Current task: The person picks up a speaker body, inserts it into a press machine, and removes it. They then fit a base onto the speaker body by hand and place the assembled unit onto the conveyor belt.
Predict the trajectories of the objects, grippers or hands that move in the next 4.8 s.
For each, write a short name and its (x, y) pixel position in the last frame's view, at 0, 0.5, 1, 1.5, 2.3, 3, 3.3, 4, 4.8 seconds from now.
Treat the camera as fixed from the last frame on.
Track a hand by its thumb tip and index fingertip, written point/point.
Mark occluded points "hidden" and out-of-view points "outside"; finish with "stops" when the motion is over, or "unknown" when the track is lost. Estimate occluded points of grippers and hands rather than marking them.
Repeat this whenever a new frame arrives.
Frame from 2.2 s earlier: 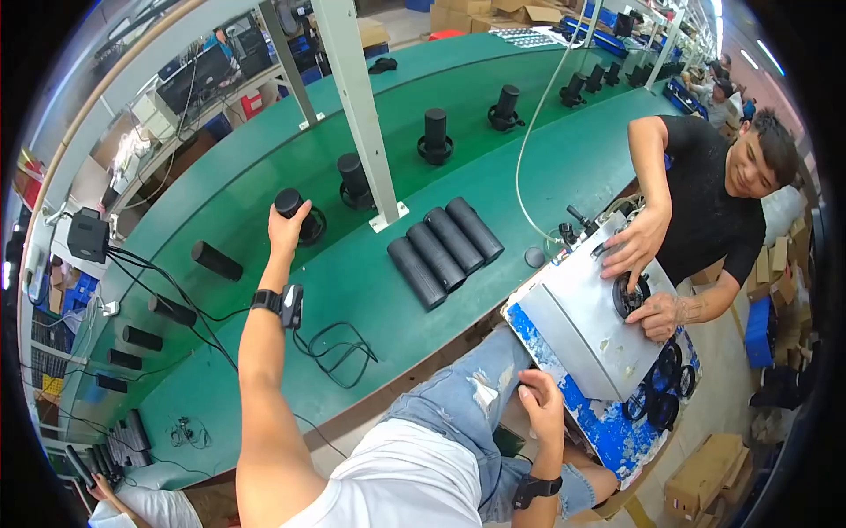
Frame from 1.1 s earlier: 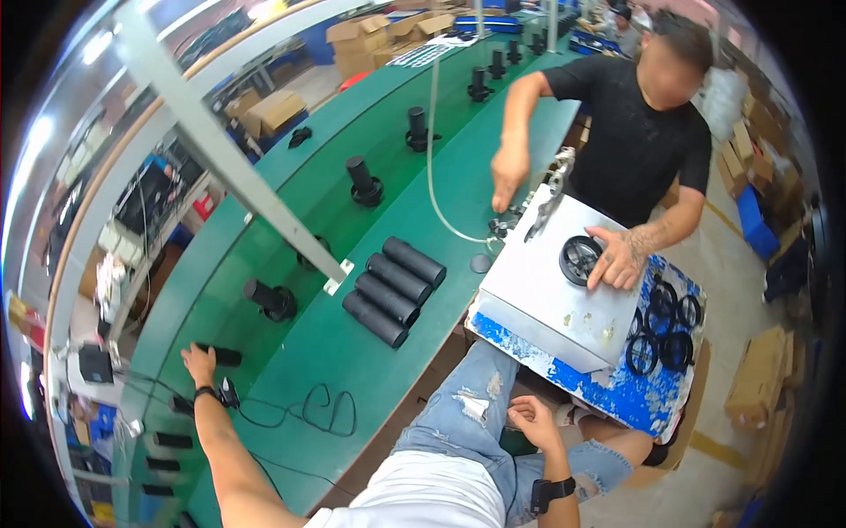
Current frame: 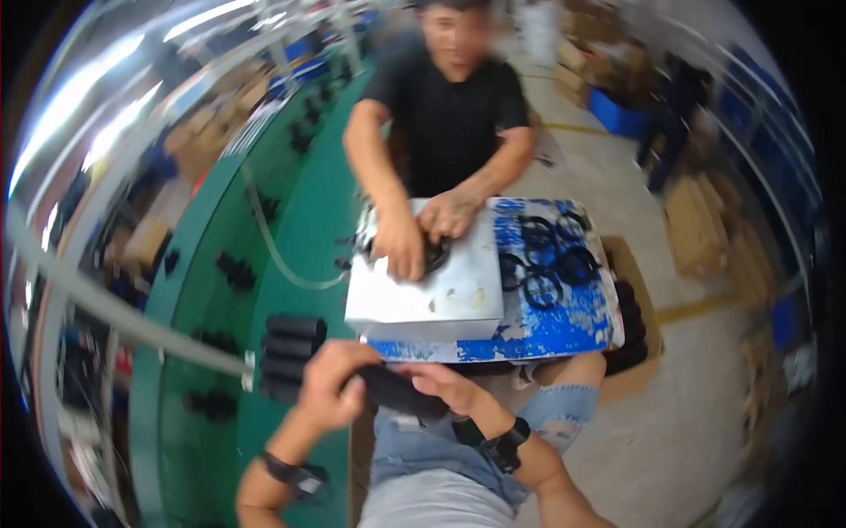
black cylindrical speaker body: (394, 389) (513, 337) (493, 331) (427, 220) (416, 229) (358, 142) (306, 359) hidden hidden
left hand: (367, 381)/(372, 358) (487, 388)/(474, 343) (457, 365)/(466, 337) (421, 362)/(420, 346) (343, 225)/(341, 226) (308, 279)/(294, 250) (339, 378)/(318, 343) (190, 441)/(186, 460) (193, 485)/(174, 491)
right hand: (412, 382)/(396, 376) (509, 341)/(507, 313) (554, 339)/(539, 291) (424, 210)/(428, 195) (408, 224)/(432, 216) (329, 165)/(366, 134) (316, 370)/(321, 326) (427, 390)/(430, 382) (433, 392)/(438, 384)

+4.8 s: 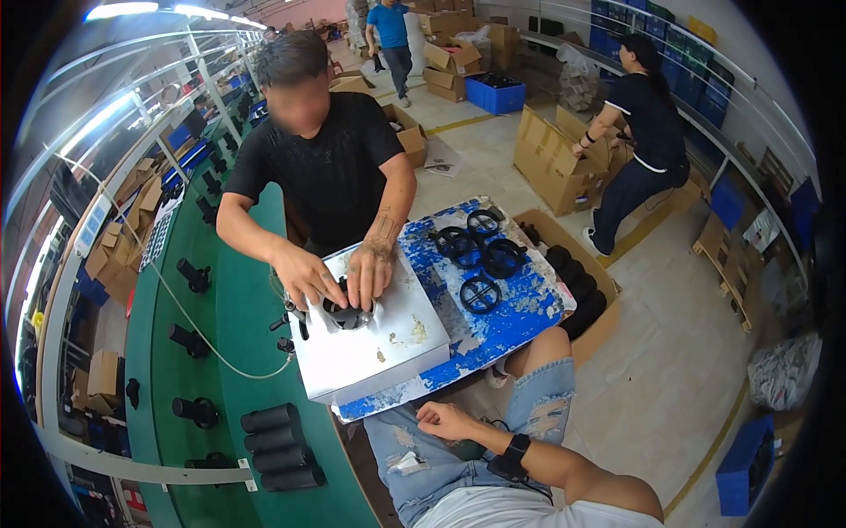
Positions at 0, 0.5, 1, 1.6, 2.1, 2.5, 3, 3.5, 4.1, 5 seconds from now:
black cylindrical speaker body: hidden hidden (332, 511) (424, 408) (441, 414) (460, 381) (455, 364) (463, 355) (475, 353) (455, 350)
left hand: outside outside (300, 492)/(288, 488) (408, 446)/(387, 419) (415, 439)/(435, 424) (456, 421)/(436, 388) (448, 410)/(413, 375) (443, 406)/(402, 370) (399, 376)/(444, 408) (437, 398)/(409, 366)
right hand: (419, 427)/(421, 418) (416, 432)/(417, 423) (411, 431)/(411, 422) (421, 426)/(407, 412) (460, 394)/(431, 368) (475, 355)/(463, 332) (492, 318)/(458, 303) (496, 301)/(470, 302) (507, 325)/(465, 289) (476, 316)/(446, 294)

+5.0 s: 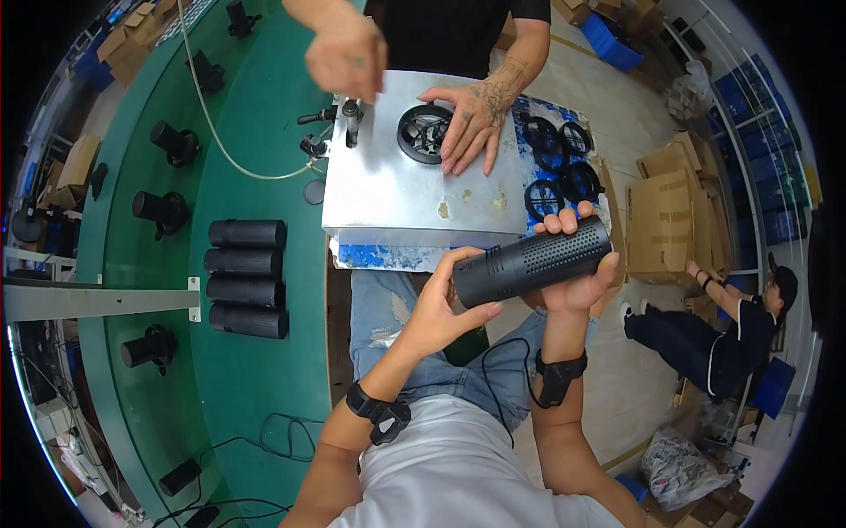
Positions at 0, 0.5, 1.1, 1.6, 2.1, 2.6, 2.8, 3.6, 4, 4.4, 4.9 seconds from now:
black cylindrical speaker body: (531, 261) (538, 254) (542, 244) (545, 244) (503, 181) (442, 104) (447, 106) outside (336, 276) (165, 354) (162, 333)
black cylindrical speaker body: (180, 477) (180, 477) (180, 477) (180, 477) (180, 477) (180, 477) (180, 477) (180, 477) (180, 477) (180, 477) (184, 456)
left hand: (499, 311)/(480, 253) (507, 303)/(487, 249) (512, 294)/(490, 236) (511, 294)/(490, 226) (463, 232)/(449, 195) (378, 226)/(384, 207) (305, 134)/(305, 127) (279, 153)/(250, 133) (361, 323)/(307, 283) (161, 343)/(156, 362) (143, 394)/(133, 404)
right hand: (618, 265)/(583, 209) (622, 248)/(587, 204) (631, 239)/(593, 188) (636, 254)/(609, 194) (575, 149)/(550, 116) (421, 100)/(431, 78) (420, 88)/(442, 74) outside (375, 346)/(362, 233) (451, 267)/(443, 255) (460, 245)/(448, 243)

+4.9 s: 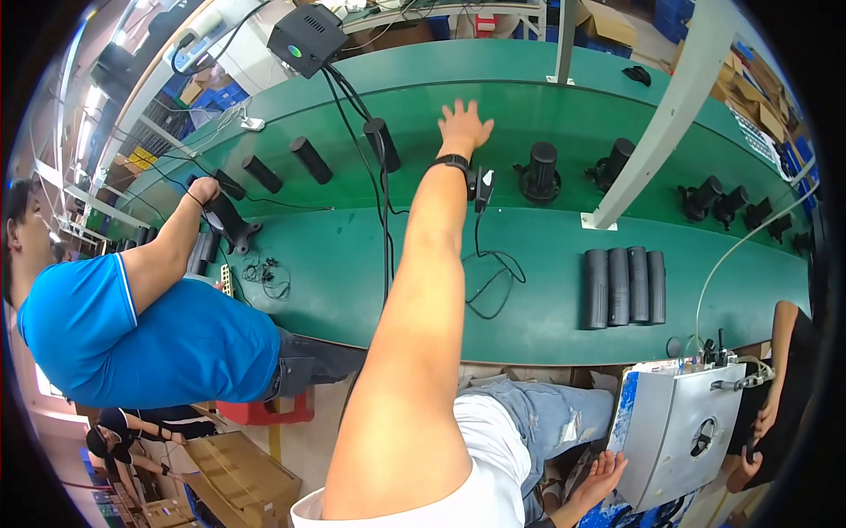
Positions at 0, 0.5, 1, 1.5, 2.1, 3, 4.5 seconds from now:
black cylindrical speaker body: (489, 180) (500, 202) (627, 442) (641, 467) (651, 485) (637, 509) (696, 452)
left hand: (489, 126)/(473, 107) (515, 171)/(510, 168) (647, 438)/(673, 397) (601, 467)/(624, 450) (637, 475)/(643, 463) (639, 464)/(675, 469) (718, 344)/(712, 331)
right hand: (627, 464)/(620, 453) (631, 453)/(628, 441) (632, 452)/(635, 419) (653, 493)/(667, 455) outside/(685, 497) outside (719, 441)/(726, 446)

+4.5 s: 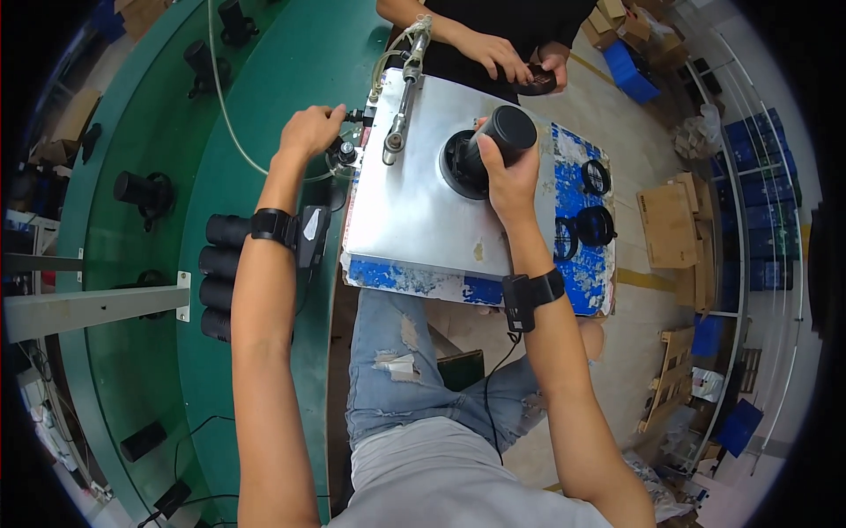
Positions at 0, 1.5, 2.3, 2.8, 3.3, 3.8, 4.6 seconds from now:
black cylindrical speaker body: (492, 143) (137, 328) stops
black cylindrical speaker body: (143, 441) (143, 441) (134, 390) (442, 297) (517, 315) (528, 300) (533, 278)
left hand: (343, 114)/(329, 115) (117, 363)/(114, 372) (106, 419)/(106, 420) (397, 318)/(392, 270) (476, 366)/(483, 332) (490, 353)/(487, 295) (488, 326)/(481, 264)
right hand: (480, 139)/(496, 120) (460, 341)/(460, 324) (458, 342)/(456, 321) (499, 303)/(438, 268) (588, 334)/(563, 276) (592, 329)/(578, 266) (595, 310)/(586, 246)

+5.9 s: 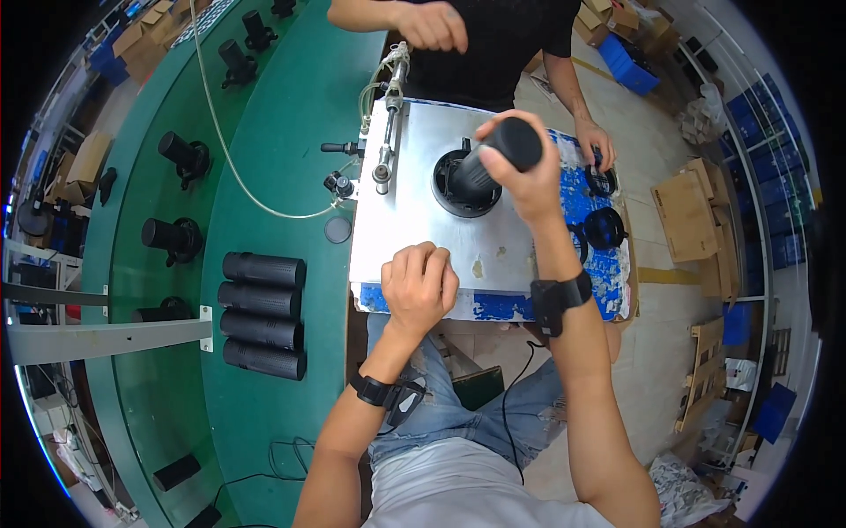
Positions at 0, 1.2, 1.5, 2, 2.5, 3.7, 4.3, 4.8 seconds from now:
black cylindrical speaker body: (492, 161) (486, 157) (477, 153) (638, 112) (602, 339) (547, 371) (179, 407) (162, 370)
black ring base: (465, 185) (465, 185) (465, 185) (573, 155) (524, 394) (502, 430) (212, 398) (178, 367)
left hand: (444, 263)/(444, 254) (325, 137)/(323, 130) (327, 136)/(321, 147) (335, 196)/(311, 144) (512, 371)/(445, 293) (431, 386)/(471, 334) (203, 405)/(172, 399) (155, 366)/(143, 386)
right hand: (486, 155)/(498, 124) (461, 143)/(484, 127) (456, 147)/(477, 130) (652, 70)/(661, 36) (658, 454)/(658, 265) (592, 489)/(620, 296) (411, 396)/(394, 354) (474, 346)/(471, 319)

